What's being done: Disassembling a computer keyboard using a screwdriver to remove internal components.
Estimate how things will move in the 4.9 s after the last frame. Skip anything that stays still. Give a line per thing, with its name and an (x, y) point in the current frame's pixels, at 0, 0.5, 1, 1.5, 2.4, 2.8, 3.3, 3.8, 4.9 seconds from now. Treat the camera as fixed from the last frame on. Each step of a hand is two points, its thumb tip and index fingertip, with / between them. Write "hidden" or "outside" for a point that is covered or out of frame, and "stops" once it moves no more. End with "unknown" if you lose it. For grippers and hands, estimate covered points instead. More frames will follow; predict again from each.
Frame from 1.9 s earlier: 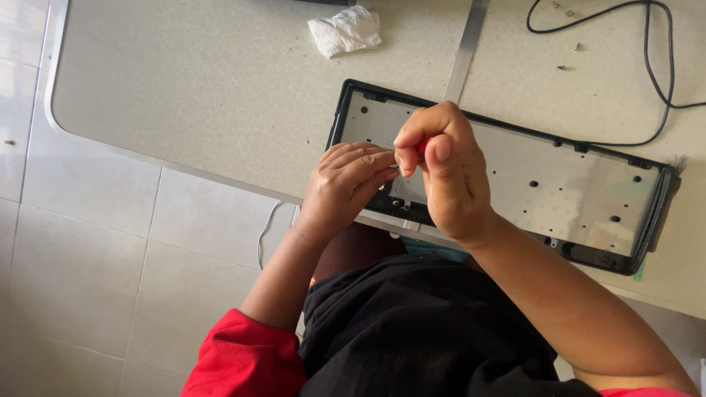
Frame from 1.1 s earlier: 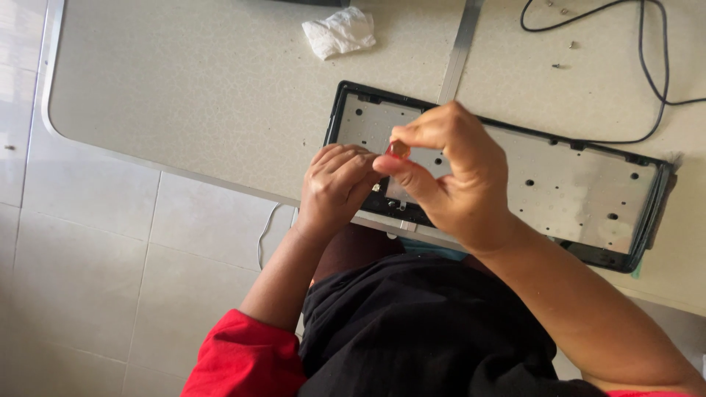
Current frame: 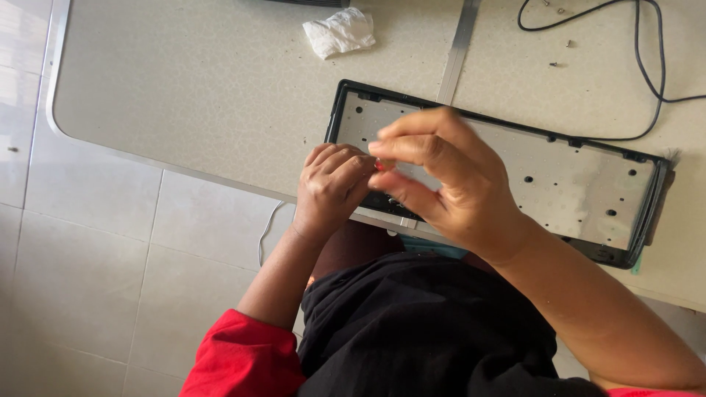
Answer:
red-handled screwdriver: (381, 165) (383, 166) (385, 170) (391, 166) (394, 161) (404, 160) (695, 139) outside (376, 152)
left hand: (376, 164)/(372, 166) (379, 163)/(366, 167) (377, 165)/(368, 165) (380, 164)/(375, 168) (377, 175)/(376, 168) (375, 169)/(371, 173) (457, 101)/(451, 102) (537, 44)/(530, 50) (334, 168)/(337, 160)
right hand: (378, 172)/(375, 147) (382, 171)/(364, 149) (371, 187)/(362, 155) (378, 182)/(379, 146) (416, 155)/(378, 146) (422, 156)/(386, 148) outside outside (398, 147)/(381, 136)

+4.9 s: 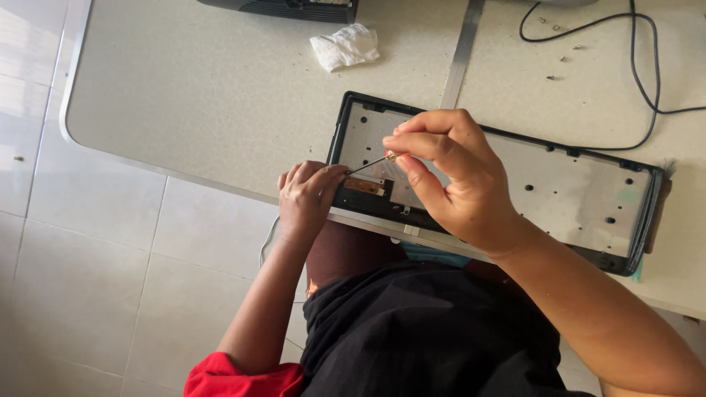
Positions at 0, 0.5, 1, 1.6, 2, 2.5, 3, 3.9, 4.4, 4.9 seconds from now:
red-handled screwdriver: (385, 159) (387, 159) (372, 163) (371, 158) (369, 155) (356, 157) (348, 173) hidden hidden hidden
left hand: (340, 176)/(343, 169) (345, 177)/(347, 170) (342, 174)/(345, 167) (342, 168)/(345, 170) (349, 165)/(350, 168) (344, 165)/(342, 171) (337, 170)/(335, 167) (349, 180)/(342, 172) (347, 174)/(341, 174) (347, 174)/(342, 174)
right hand: (405, 155)/(390, 144) (405, 154)/(387, 142) (381, 167)/(361, 147) (356, 175)/(327, 142) (349, 172)/(369, 144) (353, 167)/(334, 135) (339, 180)/(321, 157) (361, 169)/(322, 158) (363, 170)/(327, 153) (373, 165)/(338, 143)

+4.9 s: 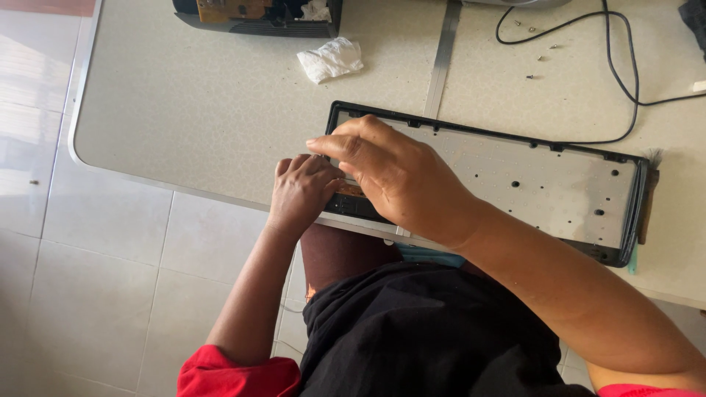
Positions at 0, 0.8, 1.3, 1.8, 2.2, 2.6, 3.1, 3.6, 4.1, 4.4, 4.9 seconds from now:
red-handled screwdriver: hidden (346, 165) (344, 165) (345, 154) (341, 154) (343, 159) (347, 164) (370, 149) (363, 155) stops
right hand: (350, 164)/(311, 144) (354, 159)/(321, 138) (353, 158)/(321, 135) (345, 160)/(321, 134) (351, 153)/(315, 124) (347, 162)/(310, 132) (352, 166)/(313, 133) (382, 147)/(346, 111) (369, 154)/(334, 124) stops

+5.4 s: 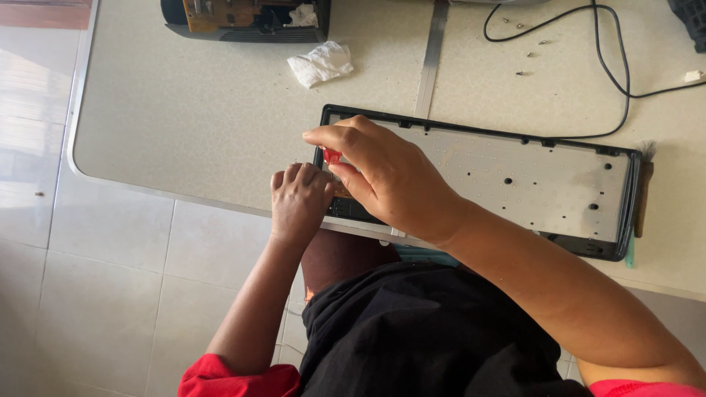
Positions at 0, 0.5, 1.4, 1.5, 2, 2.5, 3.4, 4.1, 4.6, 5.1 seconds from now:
red-handled screwdriver: (331, 158) (333, 160) (654, 211) (667, 217) (681, 219) (671, 212) (658, 215) (679, 199) (661, 200) (659, 197)
small flat metal strip: (346, 177) (346, 177) (346, 177) (346, 177) (346, 177) (355, 164) (491, 72) (501, 67) stops
left hand: (327, 180)/(322, 186) (328, 181)/(322, 185) (494, 72)/(488, 65) (500, 70)/(493, 62) (413, 105)/(410, 105) (360, 173)/(358, 160) (488, 75)/(491, 72) (306, 157)/(303, 155) (333, 184)/(332, 181) (328, 196)/(344, 193)
right hand: (331, 168)/(309, 139) (338, 164)/(306, 139) (699, 240)/outside (705, 252)/outside outside outside (699, 245)/outside (690, 239)/(705, 244) (659, 235)/(671, 231) (661, 234)/(673, 230)

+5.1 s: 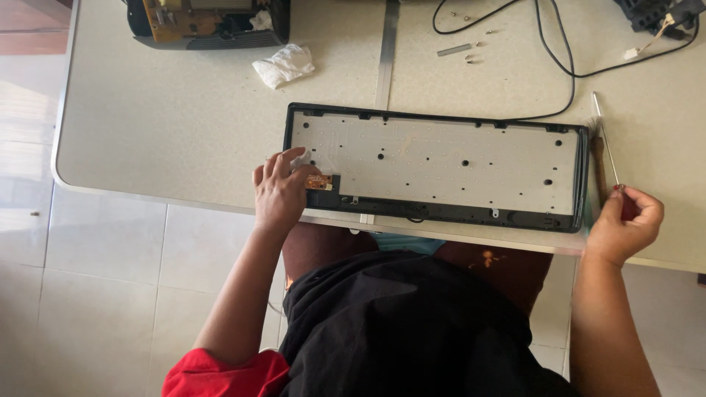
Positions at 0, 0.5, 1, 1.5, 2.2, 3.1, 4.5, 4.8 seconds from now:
left hand: (299, 178)/(315, 174) (304, 174)/(315, 175) (265, 170)/(273, 159) (281, 176)/(290, 167) (317, 176)/(320, 171) (316, 171)/(320, 172) (290, 174)/(298, 170) (292, 171)/(301, 172)
right hand: (620, 195)/(630, 189) (619, 194)/(627, 189) (620, 193)/(626, 187) (628, 185)/(631, 177) (578, 194)/(571, 186) (546, 172)/(541, 169) (335, 171)/(339, 175) (336, 173)/(339, 176)

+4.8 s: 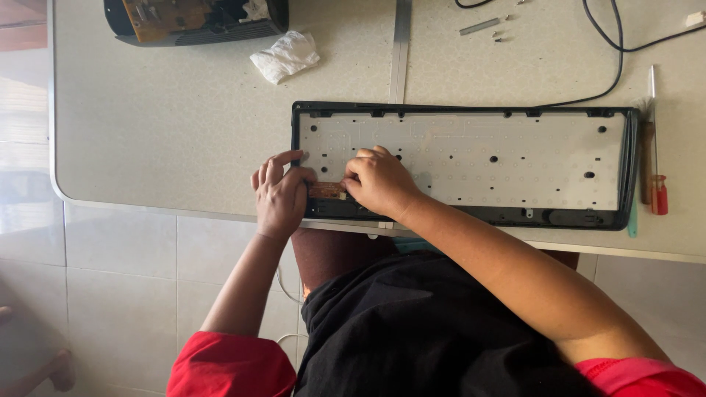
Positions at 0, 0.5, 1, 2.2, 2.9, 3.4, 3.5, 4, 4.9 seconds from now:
small orange circuit board: (327, 191) (327, 192) (325, 188) (332, 189) (324, 195) (321, 194) (322, 196) (320, 200) (329, 206)
left hand: (302, 183)/(311, 183) (304, 181)/(308, 185) (323, 195)/(314, 181) (332, 194)/(327, 182) (326, 196)/(319, 182) (323, 194)/(317, 188) (325, 193)/(319, 189) (307, 212)/(318, 189) (321, 199)/(321, 197)
right hand: (348, 181)/(352, 183) (347, 181)/(351, 183) (344, 178)/(351, 183) (687, 234)/(688, 227) (629, 237)/(636, 221) (620, 235)/(625, 221) (620, 233)/(623, 220) (651, 240)/(636, 231) (698, 274)/outside

